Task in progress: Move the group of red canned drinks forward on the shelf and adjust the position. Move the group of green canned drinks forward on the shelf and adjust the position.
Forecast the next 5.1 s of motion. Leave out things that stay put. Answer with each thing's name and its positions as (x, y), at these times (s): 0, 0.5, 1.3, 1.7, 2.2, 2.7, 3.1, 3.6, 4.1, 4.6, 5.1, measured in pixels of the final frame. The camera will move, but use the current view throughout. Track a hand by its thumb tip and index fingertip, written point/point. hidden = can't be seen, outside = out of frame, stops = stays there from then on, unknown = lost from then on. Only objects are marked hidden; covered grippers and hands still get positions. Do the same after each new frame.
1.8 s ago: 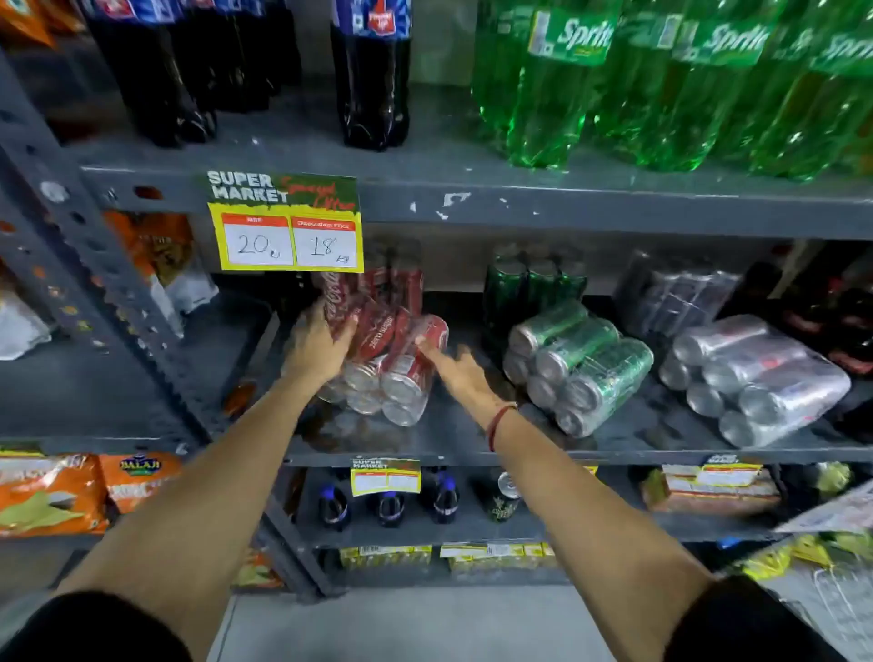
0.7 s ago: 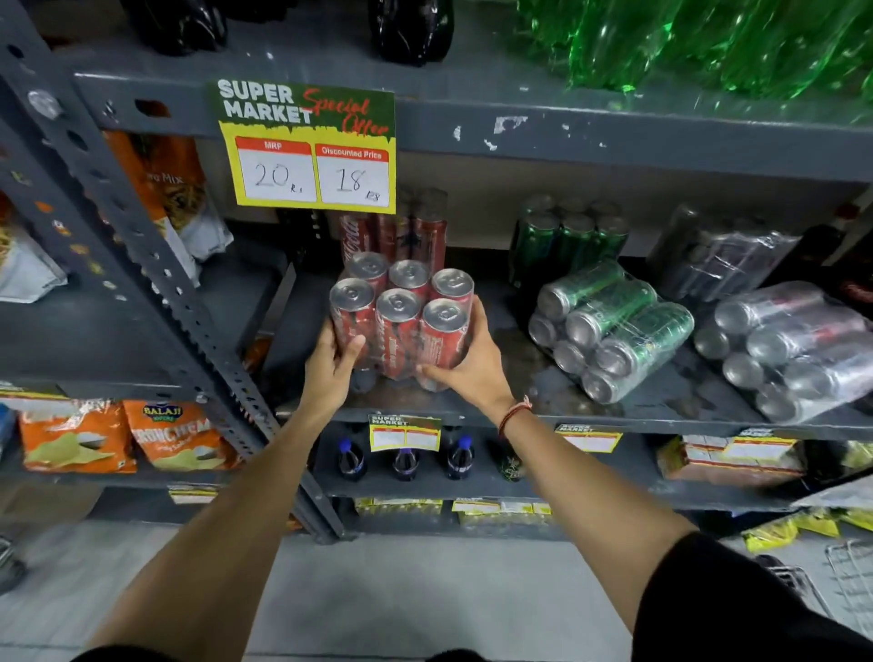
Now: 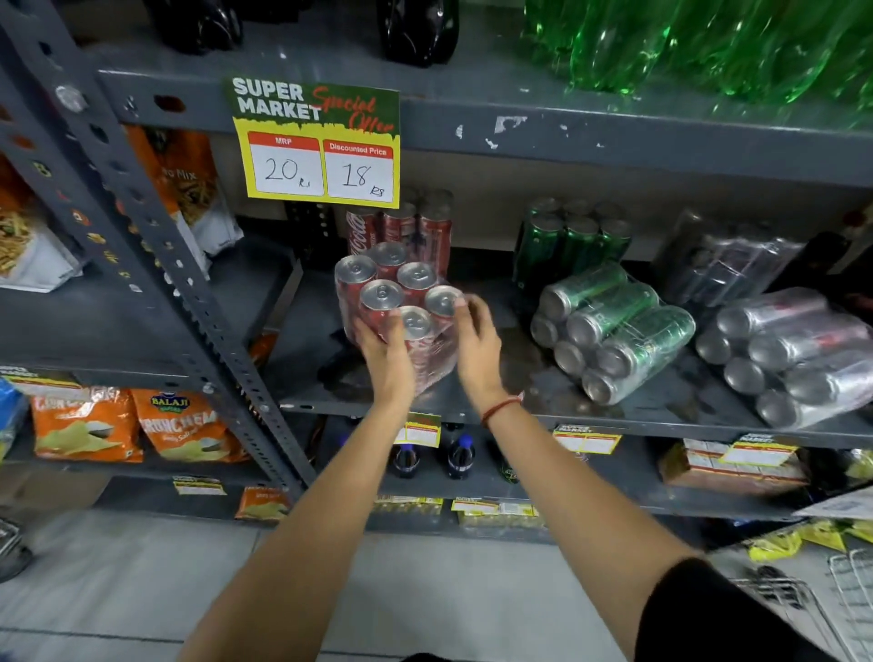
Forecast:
six-pack of red Coca-Cola cans: (400, 314) (396, 314) (392, 310) (380, 311) (320, 317) stops
six-pack of green cans: (611, 332) (611, 332) (611, 332) (611, 332) (612, 331) (601, 330) (577, 321) (577, 323) (603, 320) (604, 319) (606, 313)
left hand: (398, 305)/(362, 304) (382, 330)/(343, 342) (327, 262)/(344, 274) (324, 262)/(315, 273) (594, 266)/(562, 243) (583, 289)/(550, 293) (544, 346)/(511, 295) (535, 341)/(503, 322) (581, 304)/(559, 293) (609, 354)/(564, 355) (576, 299)/(556, 318)
right hand: (456, 302)/(455, 298) (411, 261)/(429, 247) (406, 297)/(438, 302) (457, 295)/(480, 291) (647, 324)/(698, 351) (636, 326)/(633, 345) (598, 362)/(642, 298) (657, 280)/(646, 276) (653, 318)/(643, 322) (626, 269)/(643, 249) (636, 286)/(651, 282)

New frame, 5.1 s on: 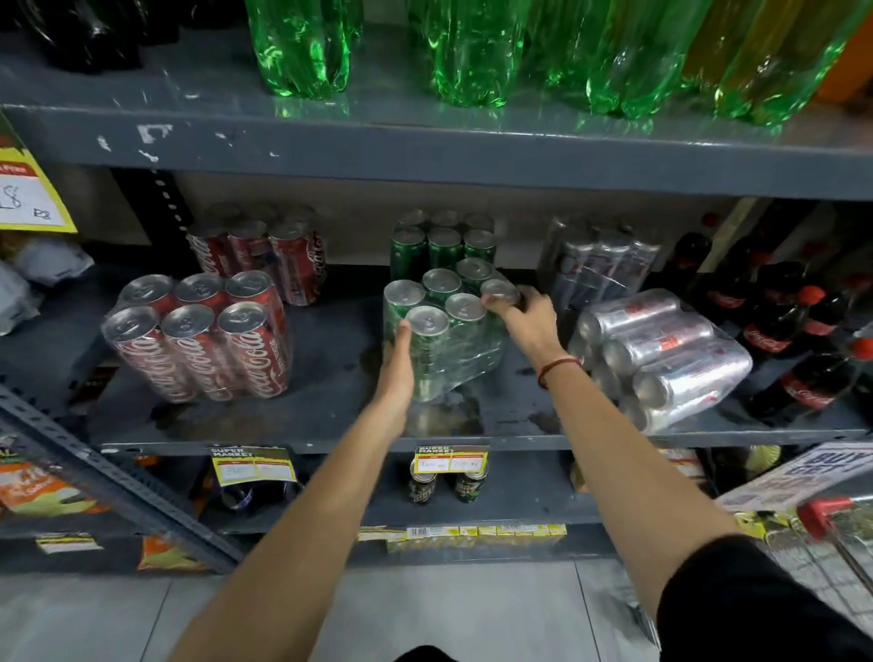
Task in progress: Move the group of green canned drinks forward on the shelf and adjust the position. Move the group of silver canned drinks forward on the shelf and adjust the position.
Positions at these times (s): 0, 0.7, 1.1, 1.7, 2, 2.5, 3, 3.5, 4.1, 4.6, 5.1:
six-pack of silver Diet Coke cans: (662, 358) (662, 358) (639, 365) (595, 359) (603, 340) (616, 337) (617, 335) (614, 340) (620, 333) stops
left hand: (409, 315)/(411, 334) (446, 265)/(408, 251) (639, 303)/(605, 268) (628, 342)/(584, 334) (617, 344)/(589, 307) (610, 364)/(575, 313) (697, 362)/(626, 349) (597, 291)/(587, 308) (665, 376)/(589, 333) (602, 385)/(562, 345) (606, 406)/(566, 347)
right hand: (482, 297)/(507, 292) (576, 298)/(598, 300) (683, 343)/(742, 378) (672, 351)/(668, 354) (656, 355)/(689, 322) (656, 356)/(714, 335) (703, 313)/(700, 309) (721, 350)/(686, 362) (686, 299)/(700, 296) (697, 333)/(704, 332) (649, 405)/(673, 359)

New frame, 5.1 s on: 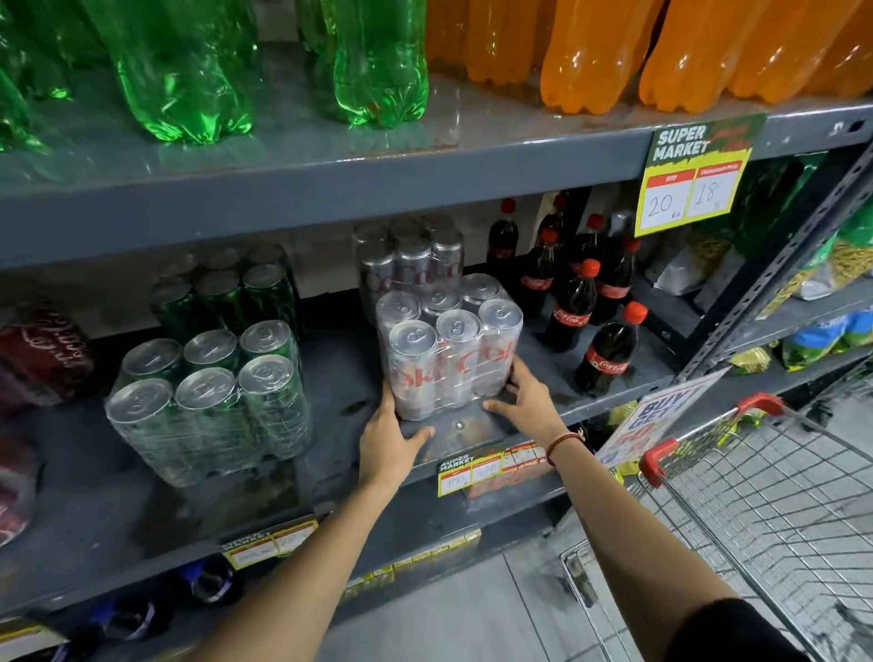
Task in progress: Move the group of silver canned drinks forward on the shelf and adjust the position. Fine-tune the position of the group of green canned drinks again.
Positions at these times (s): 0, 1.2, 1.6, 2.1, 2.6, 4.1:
six-pack of green cans: (211, 400) (211, 400) (211, 400) (222, 401) (235, 416) (203, 458)
six-pack of silver Diet Coke cans: (449, 345) (466, 376) stops
left hand: (434, 426)/(385, 373) (438, 453)/(396, 413) (312, 457)/(301, 435) (195, 463)/(155, 431) (219, 504)/(169, 447) outside
right hand: (483, 408)/(499, 355) (494, 437)/(516, 390) (482, 453)/(492, 443) (259, 454)/(319, 398) (291, 476)/(316, 420) outside/(50, 474)

